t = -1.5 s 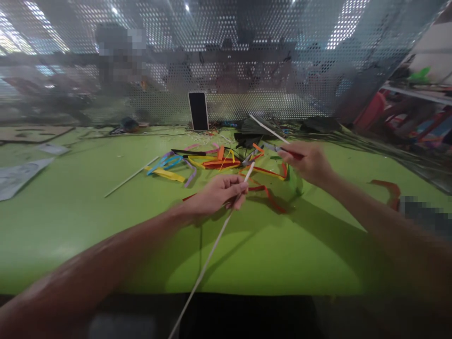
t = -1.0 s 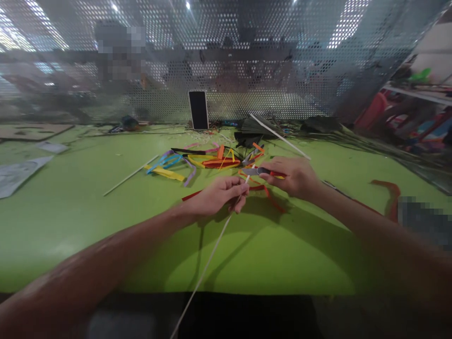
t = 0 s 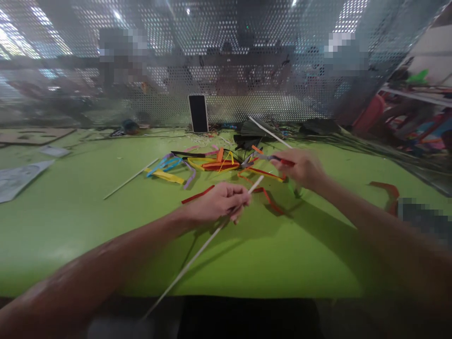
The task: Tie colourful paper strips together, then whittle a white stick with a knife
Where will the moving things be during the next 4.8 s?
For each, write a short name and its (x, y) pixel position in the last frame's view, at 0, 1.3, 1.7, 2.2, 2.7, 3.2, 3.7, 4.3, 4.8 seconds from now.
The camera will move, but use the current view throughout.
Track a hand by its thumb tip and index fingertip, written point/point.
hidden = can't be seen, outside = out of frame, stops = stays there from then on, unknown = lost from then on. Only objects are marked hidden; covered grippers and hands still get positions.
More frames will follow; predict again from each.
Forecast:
thin white stick: (210, 239) (207, 248) (200, 243) (212, 240) (202, 248) (195, 249) (195, 237) (184, 244) (195, 237)
red utility knife: (280, 160) (263, 175) (262, 174) (282, 155) (263, 173) (264, 172) (271, 167) (265, 170) (291, 148)
left hand: (252, 195)/(244, 205) (246, 185)/(243, 200) (244, 183)/(240, 196) (246, 185)/(242, 200) (244, 181)/(238, 197) (245, 184)/(238, 199) (242, 178)/(234, 192) (242, 176)/(232, 192) (245, 182)/(235, 198)
right hand: (272, 161)/(269, 157) (258, 179)/(253, 169) (258, 179)/(255, 169) (275, 156)/(269, 152) (258, 177)/(254, 168) (262, 172)/(260, 164) (264, 169)/(259, 163) (260, 175)/(257, 166) (280, 150)/(278, 150)

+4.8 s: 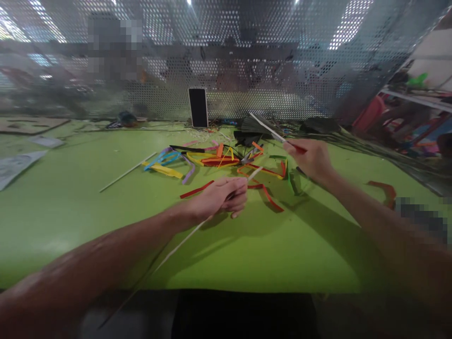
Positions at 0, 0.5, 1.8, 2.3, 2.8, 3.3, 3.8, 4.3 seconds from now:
thin white stick: (194, 232) (181, 239) (187, 232) (178, 241) (178, 240) (180, 241) (187, 235) (187, 239)
red utility knife: (292, 145) (262, 170) (271, 161) (262, 171) (263, 170) (264, 169) (283, 153) (262, 171)
right hand: (281, 147)/(279, 147) (257, 175)/(253, 166) (264, 165)/(259, 161) (257, 176)/(253, 167) (257, 174)/(254, 165) (261, 170)/(257, 165) (273, 155)/(267, 151) (258, 175)/(254, 167)

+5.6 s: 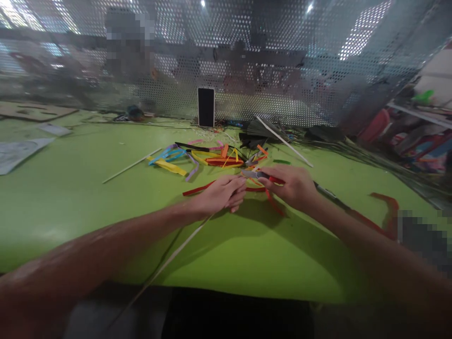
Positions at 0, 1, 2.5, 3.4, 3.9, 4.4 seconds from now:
thin white stick: (191, 236) (189, 233) (265, 228) (290, 165) (275, 124) (290, 140)
red utility knife: (264, 175) (273, 165) (262, 185) (291, 163) (286, 169) (265, 188)
left hand: (248, 179)/(238, 193) (246, 182)/(235, 194) (248, 178)/(244, 184) (244, 180)/(245, 179) (248, 179)/(244, 179) (256, 190)/(252, 194)
right hand: (260, 180)/(257, 173) (271, 166)/(269, 163) (260, 190)/(248, 180) (285, 164)/(278, 164) (277, 167)/(271, 161) (265, 185)/(264, 188)

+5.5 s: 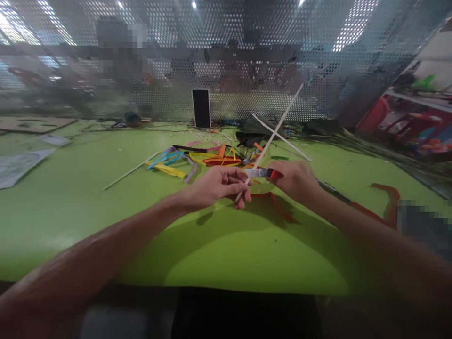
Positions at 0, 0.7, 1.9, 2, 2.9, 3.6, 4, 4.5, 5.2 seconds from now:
thin white stick: (270, 140) (267, 145) (265, 147) (266, 147) (265, 145) (264, 159) (265, 152) (270, 171) (253, 171)
red utility knife: (269, 173) (264, 182) (269, 174) (269, 174) (268, 176) (268, 177) (272, 172) (291, 154) (265, 183)
left hand: (253, 188)/(249, 187) (254, 191)/(252, 189) (253, 188)/(249, 187) (254, 190)/(250, 190) (253, 189)/(250, 190) (256, 196)/(260, 184) (253, 193)/(257, 182) (259, 208)/(258, 196) (261, 198)/(249, 210)
right hand: (269, 173)/(271, 179) (265, 183)/(264, 188) (268, 176)/(268, 179) (270, 173)/(271, 177) (266, 178)/(270, 183) (267, 179)/(270, 184) (272, 176)/(273, 180) (281, 158)/(285, 163) (268, 182)/(267, 188)

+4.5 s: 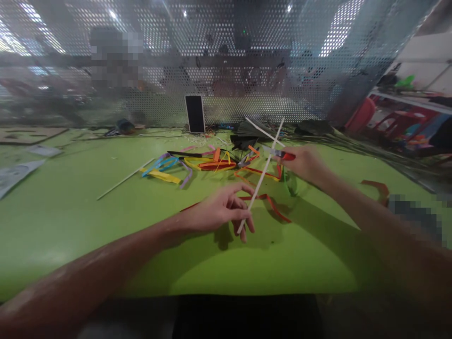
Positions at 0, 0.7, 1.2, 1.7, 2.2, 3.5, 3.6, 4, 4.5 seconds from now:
thin white stick: (263, 173) (247, 174) (250, 171) (251, 177) (251, 181) (250, 175) (250, 175) (250, 183) (249, 165)
red utility knife: (283, 155) (260, 185) (263, 180) (267, 173) (270, 171) (261, 187) (262, 187) (266, 178) (269, 175)
left hand: (254, 210)/(253, 198) (256, 200)/(245, 213) (254, 201)/(243, 209) (257, 215)/(244, 219) (258, 215)/(254, 203) (254, 203)/(250, 208) (254, 203)/(250, 208) (257, 209)/(254, 213) (257, 202)/(250, 210)
right hand: (274, 160)/(279, 165) (263, 184)/(262, 189) (264, 180)/(267, 186) (267, 173)/(270, 179) (265, 176)/(270, 180) (265, 180)/(267, 185) (266, 179)/(268, 185) (274, 173)/(273, 178) (271, 174)/(271, 176)

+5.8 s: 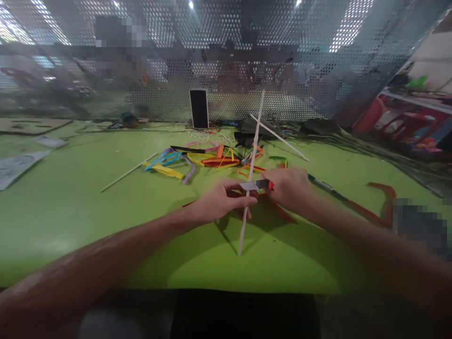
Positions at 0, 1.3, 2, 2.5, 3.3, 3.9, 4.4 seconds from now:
thin white stick: (252, 169) (253, 178) (253, 181) (252, 183) (252, 179) (253, 179) (253, 187)
left hand: (259, 202)/(254, 199) (260, 208)/(253, 207) (260, 208)/(253, 209) (262, 205)/(251, 207) (262, 203)/(253, 204) (258, 204)/(256, 203) (262, 213)/(259, 212)
right hand: (265, 182)/(267, 187) (268, 179)/(269, 184) (268, 180)/(270, 184) (271, 177)/(270, 182) (267, 184)/(270, 190) (269, 182)/(271, 189) (277, 173)/(277, 178)

